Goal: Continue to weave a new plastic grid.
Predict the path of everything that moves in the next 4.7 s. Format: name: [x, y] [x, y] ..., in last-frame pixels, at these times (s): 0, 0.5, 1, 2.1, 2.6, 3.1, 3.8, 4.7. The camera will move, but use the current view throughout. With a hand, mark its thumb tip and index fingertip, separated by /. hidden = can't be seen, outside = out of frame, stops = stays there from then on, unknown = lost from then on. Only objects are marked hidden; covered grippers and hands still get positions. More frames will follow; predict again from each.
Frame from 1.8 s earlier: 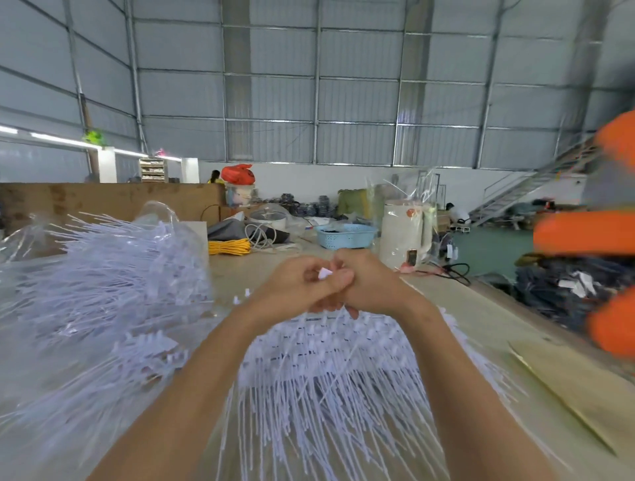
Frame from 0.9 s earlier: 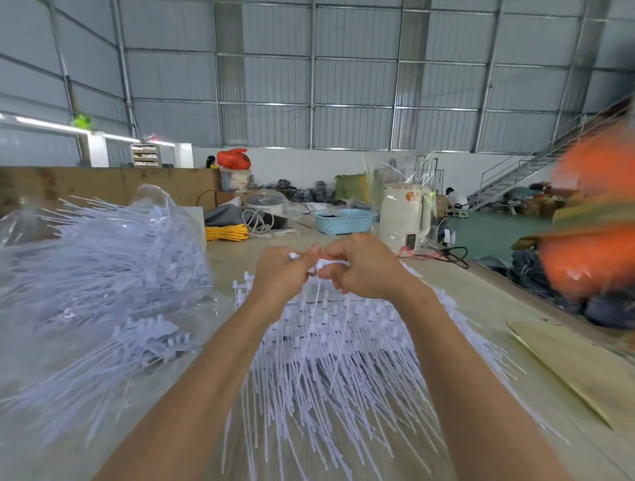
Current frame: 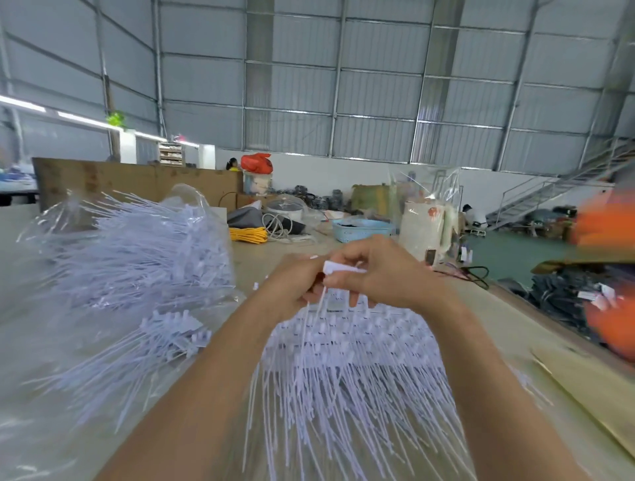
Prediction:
white plastic strip of tag ties: [340, 269] [351, 270] [347, 284] [344, 270] [355, 268] [340, 267] hidden hidden
white plastic strip of tag ties: hidden hidden hidden hidden hidden hidden [362, 312] [360, 280]
left hand: [335, 265]/[340, 269] [340, 252]/[332, 270] [339, 263]/[329, 292] [339, 222]/[366, 261] [355, 221]/[374, 264] [298, 278]/[309, 302] [237, 293]/[241, 296] [319, 248]/[317, 253]
right hand: [324, 280]/[326, 281] [332, 288]/[346, 265] [337, 292]/[349, 299] [328, 273]/[338, 259] [330, 277]/[337, 269] [334, 271]/[347, 253] [350, 317]/[354, 303] [344, 298]/[352, 269]

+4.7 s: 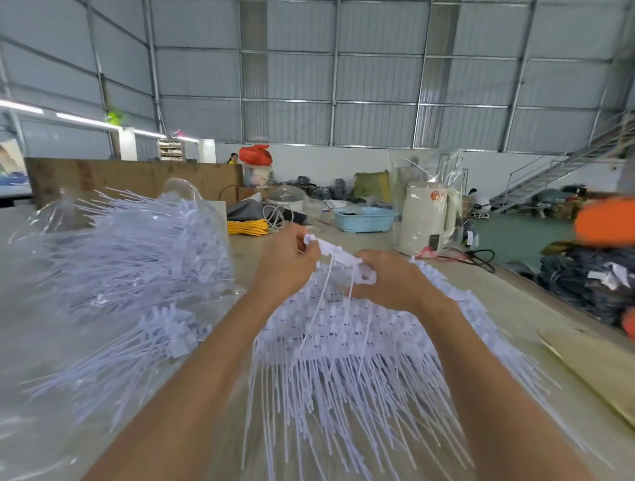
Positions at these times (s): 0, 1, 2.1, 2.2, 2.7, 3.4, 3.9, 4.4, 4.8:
white plastic strip of tag ties: [357, 268] [403, 269] [429, 279] [411, 274] [363, 274] [432, 262] [415, 284] [364, 271] [415, 271]
bunch of white plastic ties: hidden hidden hidden hidden hidden [252, 265] [306, 288] [310, 271] [299, 271]
left hand: [313, 237]/[312, 242] [291, 268]/[293, 269] [319, 244]/[321, 266] [317, 229]/[339, 269] [330, 245]/[333, 264] [260, 256]/[256, 263] [324, 225]/[347, 267] [332, 246]/[329, 269] [312, 258]/[308, 273]
right hand: [341, 286]/[349, 257] [415, 305]/[417, 247] [306, 278]/[327, 280] [314, 273]/[333, 271] [338, 278]/[350, 287] [312, 258]/[324, 264] [331, 269]/[332, 257] [324, 278]/[351, 279] [311, 283]/[324, 289]

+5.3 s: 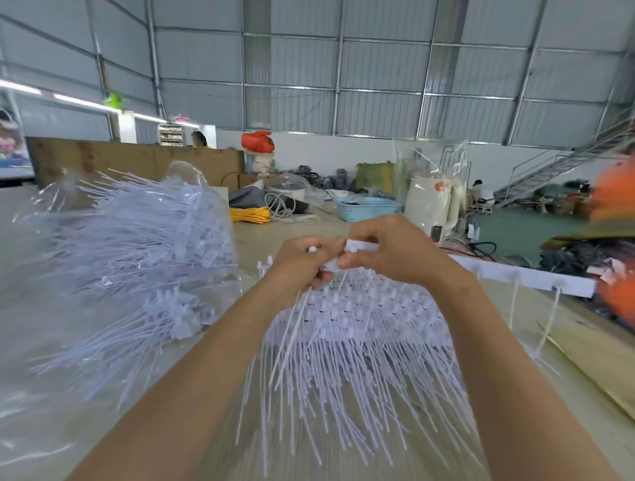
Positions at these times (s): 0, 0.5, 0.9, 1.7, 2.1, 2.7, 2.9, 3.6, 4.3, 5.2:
white plastic strip of tag ties: [456, 265] [453, 237] [398, 260] [409, 262] [430, 246] [405, 254] [411, 256] [378, 256] [398, 211] [357, 260]
bunch of white plastic ties: [319, 264] [320, 291] [319, 284] [308, 277] [222, 188] [186, 319] [193, 313] hidden hidden hidden
bunch of white plastic ties: hidden hidden hidden hidden hidden hidden hidden hidden [294, 256] [319, 250]
left hand: [344, 239]/[341, 253] [339, 266]/[335, 286] [352, 227]/[353, 261] [333, 260]/[323, 273] [254, 147]/[234, 154] [227, 307]/[206, 285] [254, 244]/[224, 240] [354, 233]/[343, 258] [298, 243]/[298, 254] [341, 240]/[333, 259]
right hand: [331, 261]/[346, 258] [371, 210]/[372, 220] [320, 270]/[342, 240] [317, 276]/[325, 269] [345, 239]/[372, 244] [328, 258]/[358, 259] [328, 271]/[350, 257] [339, 263]/[349, 271] [355, 225]/[367, 227] [333, 266]/[345, 274]

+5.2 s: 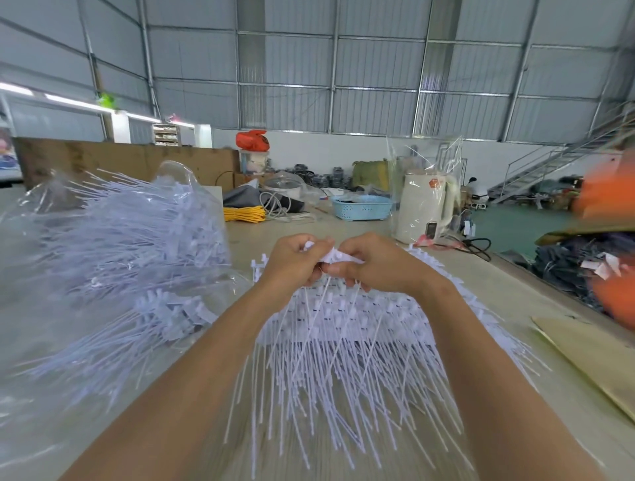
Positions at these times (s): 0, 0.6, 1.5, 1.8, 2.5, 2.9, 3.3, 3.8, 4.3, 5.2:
white plastic strip of tag ties: [347, 258] [338, 262] [337, 265] [338, 265] [334, 266] [360, 237] [333, 247] [346, 253] [335, 251] [349, 190]
bunch of white plastic ties: [310, 248] [306, 244] [312, 270] [314, 270] [311, 257] [274, 273] [316, 272] [317, 263] [314, 263] [188, 186]
left hand: [331, 238]/[324, 257] [326, 238]/[312, 252] [322, 260]/[333, 266] [328, 242]/[339, 263] [330, 243]/[327, 269] [285, 252]/[278, 269] [330, 249]/[334, 257] [345, 243]/[330, 263] [333, 227]/[323, 255] [214, 167]/[197, 196]
right hand: [323, 264]/[336, 272] [317, 268]/[329, 266] [324, 277]/[329, 258] [333, 278]/[330, 257] [325, 275]/[335, 275] [340, 244]/[345, 246] [319, 258]/[316, 247] [314, 277]/[333, 228] [320, 254]/[341, 272] [307, 191]/[327, 206]

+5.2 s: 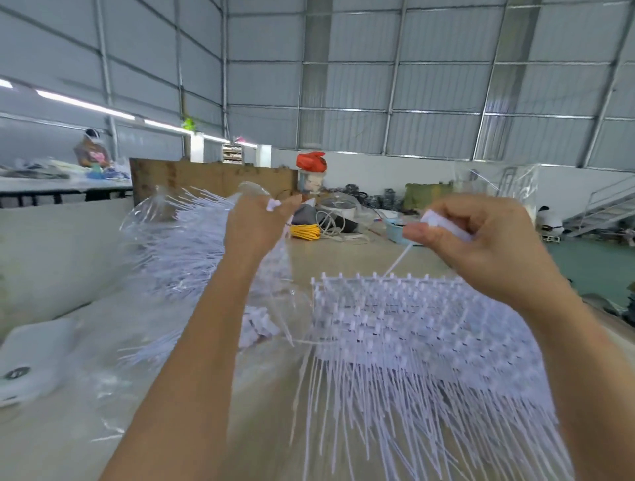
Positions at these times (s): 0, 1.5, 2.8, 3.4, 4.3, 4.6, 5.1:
white plastic strip of tag ties: [444, 226] [417, 277] [425, 253] [380, 267] hidden hidden hidden
white plastic strip of tag ties: hidden hidden hidden hidden [435, 330] [437, 314] [486, 284]
left hand: [298, 193]/[280, 218] [416, 258]/[415, 288] [425, 283]/[435, 286] [360, 269]/[360, 279] [235, 314]/[212, 307] [315, 244]/[303, 236] [373, 259]/[367, 267]
right hand: [403, 225]/[416, 239] [397, 285]/[400, 297] [403, 248]/[404, 243] [386, 264]/[400, 262] [407, 340]/[411, 313] [410, 331]/[416, 305] [440, 278]/[412, 260]

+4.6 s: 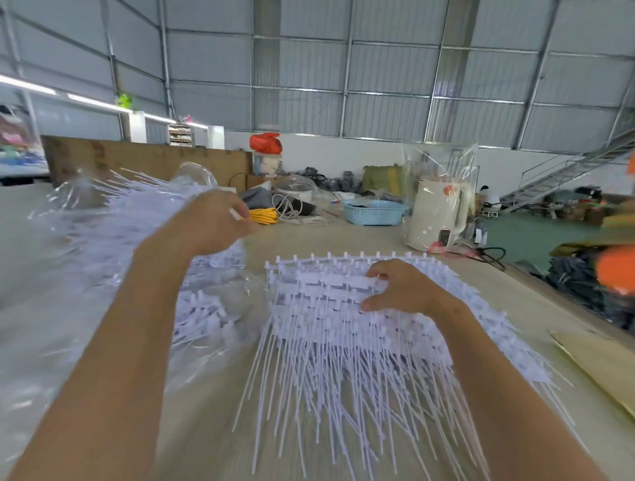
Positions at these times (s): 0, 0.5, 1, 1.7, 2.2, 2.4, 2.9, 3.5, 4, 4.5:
white plastic strip of tag ties: [382, 286] [422, 253] [366, 264] [413, 249] [404, 247] [399, 249] [414, 262] [369, 224] [377, 238] [371, 236]
bunch of white plastic ties: hidden hidden hidden [278, 233] [324, 252] [324, 241] [320, 245] [307, 249] [323, 240] [331, 243]
left hand: [259, 224]/[246, 216] [318, 236]/[312, 244] [343, 242]/[332, 262] [290, 231]/[294, 241] [333, 203]/[346, 242] [353, 219]/[341, 242] [341, 235]/[340, 250] [311, 237]/[318, 243] [362, 216]/[355, 236] [354, 213]/[353, 236]
right hand: [358, 304]/[363, 278] [382, 251]/[356, 235] [332, 265]/[336, 277] [289, 242]/[305, 243] [339, 243]/[356, 234] [337, 246]/[350, 241] [338, 254]/[333, 253] [305, 228]/[329, 228] [328, 258]/[354, 231] [340, 238]/[345, 237]

